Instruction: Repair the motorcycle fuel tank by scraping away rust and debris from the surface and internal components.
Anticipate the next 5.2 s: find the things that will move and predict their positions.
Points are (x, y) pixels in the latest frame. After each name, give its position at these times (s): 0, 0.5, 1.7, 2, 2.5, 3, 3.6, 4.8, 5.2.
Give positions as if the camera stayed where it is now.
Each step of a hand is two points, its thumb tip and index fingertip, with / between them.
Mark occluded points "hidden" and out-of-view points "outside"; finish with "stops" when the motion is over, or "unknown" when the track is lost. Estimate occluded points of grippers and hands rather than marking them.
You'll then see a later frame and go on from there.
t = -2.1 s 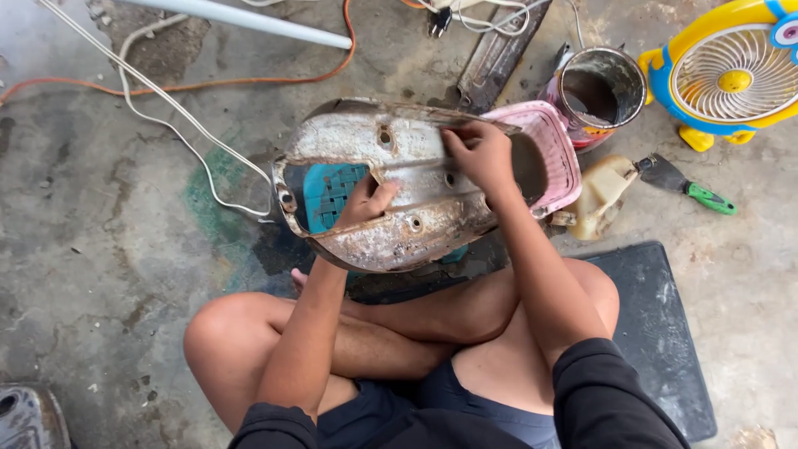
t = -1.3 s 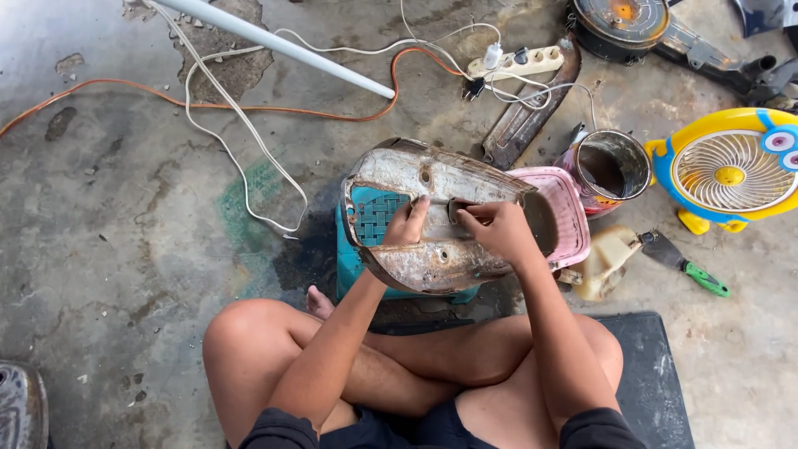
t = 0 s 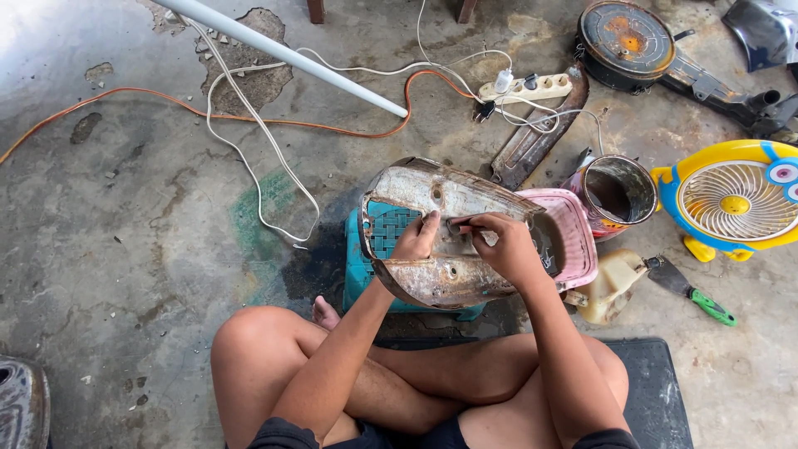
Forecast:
folded brown sandpaper: (461, 226) (473, 229) (455, 222) (504, 232) (487, 231) (455, 223) (500, 233) (441, 229) (484, 231)
left hand: (440, 216)/(442, 234) (442, 213)/(445, 225) (441, 210)/(446, 212) (433, 215)/(436, 217) (433, 215)/(437, 217) (433, 214)/(437, 220) (432, 214)/(434, 219) (418, 214)/(435, 213) (419, 213)/(417, 219)
right hand: (471, 234)/(466, 226) (481, 240)/(472, 231) (463, 237)/(455, 228) (509, 245)/(502, 239) (495, 240)/(490, 233) (466, 239)/(459, 228) (502, 248)/(500, 241) (448, 242)/(436, 232) (499, 238)/(494, 237)

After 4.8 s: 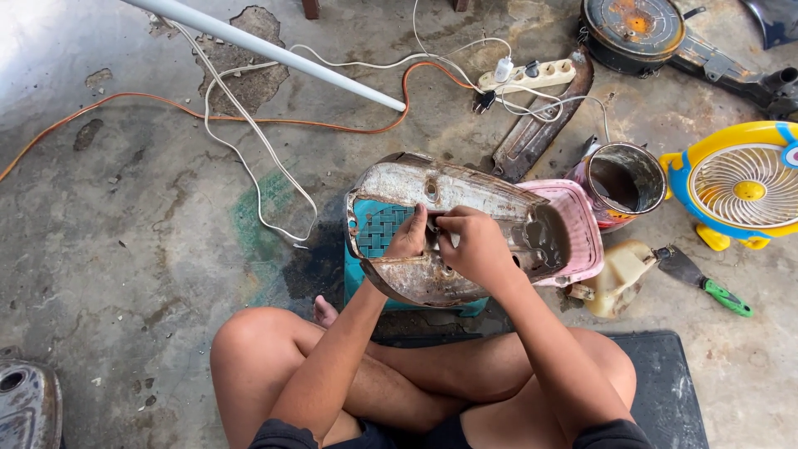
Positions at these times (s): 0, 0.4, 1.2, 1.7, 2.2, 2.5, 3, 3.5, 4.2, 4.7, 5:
folded brown sandpaper: (435, 224) (483, 225) (437, 220) (519, 228) (430, 225) (459, 224) (501, 225) (454, 223) (439, 229) (524, 227) (490, 228)
left hand: (416, 209)/(434, 208) (417, 208)/(414, 215) (440, 229)/(432, 234) (395, 214)/(405, 205) (405, 210)/(439, 207) (416, 197)/(428, 206) (421, 194)/(431, 230) (422, 213)/(436, 220) (422, 204)/(440, 222) (422, 205)/(423, 235) (418, 210)/(417, 246)
right hand: (443, 238)/(430, 228) (498, 231)/(494, 231) (455, 235)/(440, 227) (524, 239)/(530, 235) (445, 244)/(429, 230) (477, 238)/(463, 227) (507, 241)/(498, 229) (468, 238)/(458, 230) (451, 244)/(434, 229) (529, 236)/(519, 227) (498, 243)/(488, 233)

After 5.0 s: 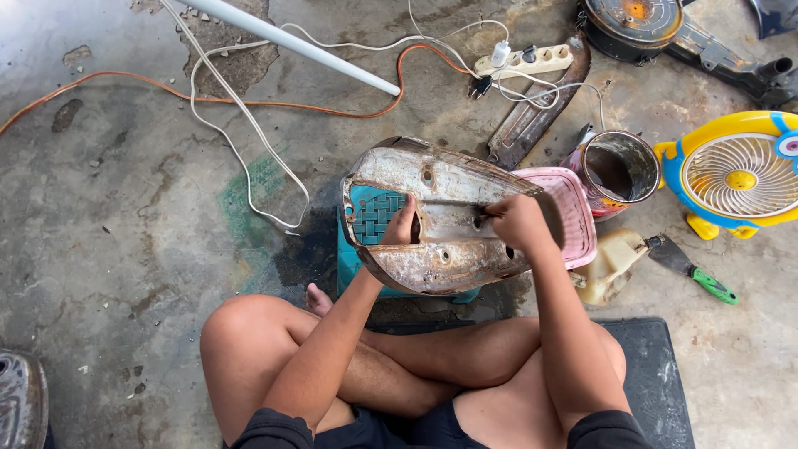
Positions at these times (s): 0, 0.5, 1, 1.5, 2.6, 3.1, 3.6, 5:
folded brown sandpaper: (483, 212) (451, 208) (498, 212) (433, 210) (462, 212) (494, 214) (444, 208) (514, 217)
left hand: (411, 192)/(409, 229) (398, 190)/(421, 195) (391, 187)/(420, 197) (387, 186)/(399, 189) (386, 189)/(401, 191) (393, 190)/(406, 190) (380, 192)/(399, 207) (410, 196)/(401, 228)
right hand: (491, 226)/(480, 217) (466, 225)/(451, 214) (503, 226)/(496, 216) (447, 222)/(436, 213) (477, 231)/(463, 217) (501, 227)/(490, 217) (457, 223)/(447, 213) (523, 222)/(511, 215)

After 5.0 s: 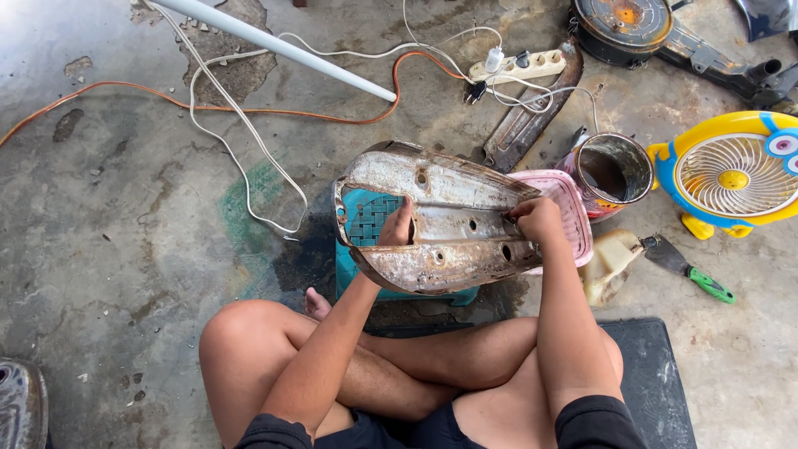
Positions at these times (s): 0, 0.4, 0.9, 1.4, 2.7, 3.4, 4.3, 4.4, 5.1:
folded brown sandpaper: (511, 216) (444, 209) (479, 211) (475, 215) (425, 206) (492, 213) (498, 211) (479, 212) (511, 211)
right hand: (520, 220)/(508, 214) (458, 225)/(443, 212) (494, 221)/(480, 215) (488, 224)/(472, 215) (434, 223)/(419, 208) (496, 225)/(486, 216) (505, 225)/(492, 216) (482, 229)/(471, 218) (514, 220)/(507, 214)

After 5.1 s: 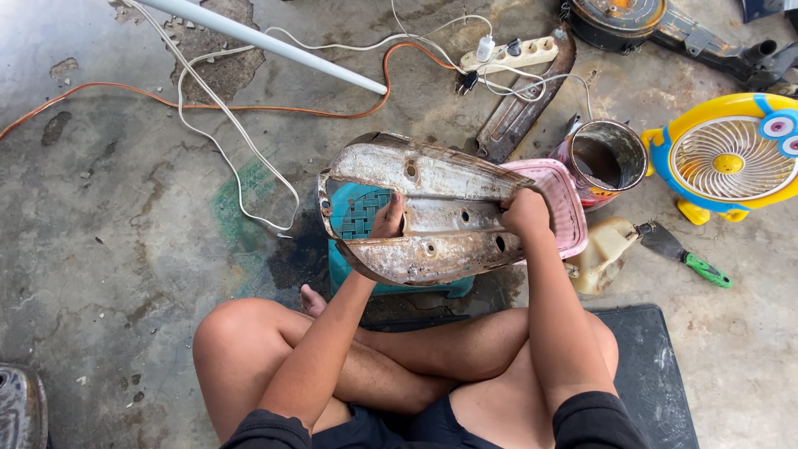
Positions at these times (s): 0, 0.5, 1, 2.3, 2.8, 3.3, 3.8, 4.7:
folded brown sandpaper: (505, 205) (423, 203) (505, 206) (421, 204) (507, 205) (423, 205) (502, 206) (505, 205)
right hand: (508, 213)/(501, 207) (436, 218)/(420, 210) (511, 212)/(503, 206) (431, 217)/(417, 207) (511, 212)/(504, 208) (433, 222)/(421, 209) (503, 216)/(497, 208) (509, 215)/(502, 208)

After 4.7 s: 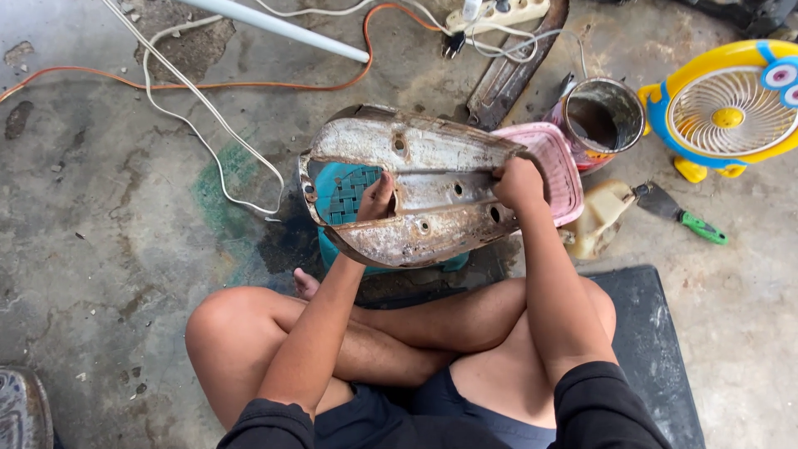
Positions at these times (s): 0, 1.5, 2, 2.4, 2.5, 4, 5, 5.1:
folded brown sandpaper: (497, 173) (500, 176) (399, 183) (481, 179) (476, 182) (395, 182) (388, 180) (397, 196)
left hand: (391, 171)/(392, 205) (387, 163)/(378, 195) (393, 164)/(406, 192) (384, 170)/(379, 200) (385, 170)/(383, 202) (393, 167)/(405, 191) (388, 181)/(395, 167) (386, 187)/(389, 174)
right hand: (502, 184)/(494, 177) (509, 181)/(493, 175) (413, 194)/(391, 185) (489, 193)/(475, 182) (486, 193)/(473, 182) (408, 191)/(390, 184) (397, 196)/(399, 190) (405, 212)/(408, 199)

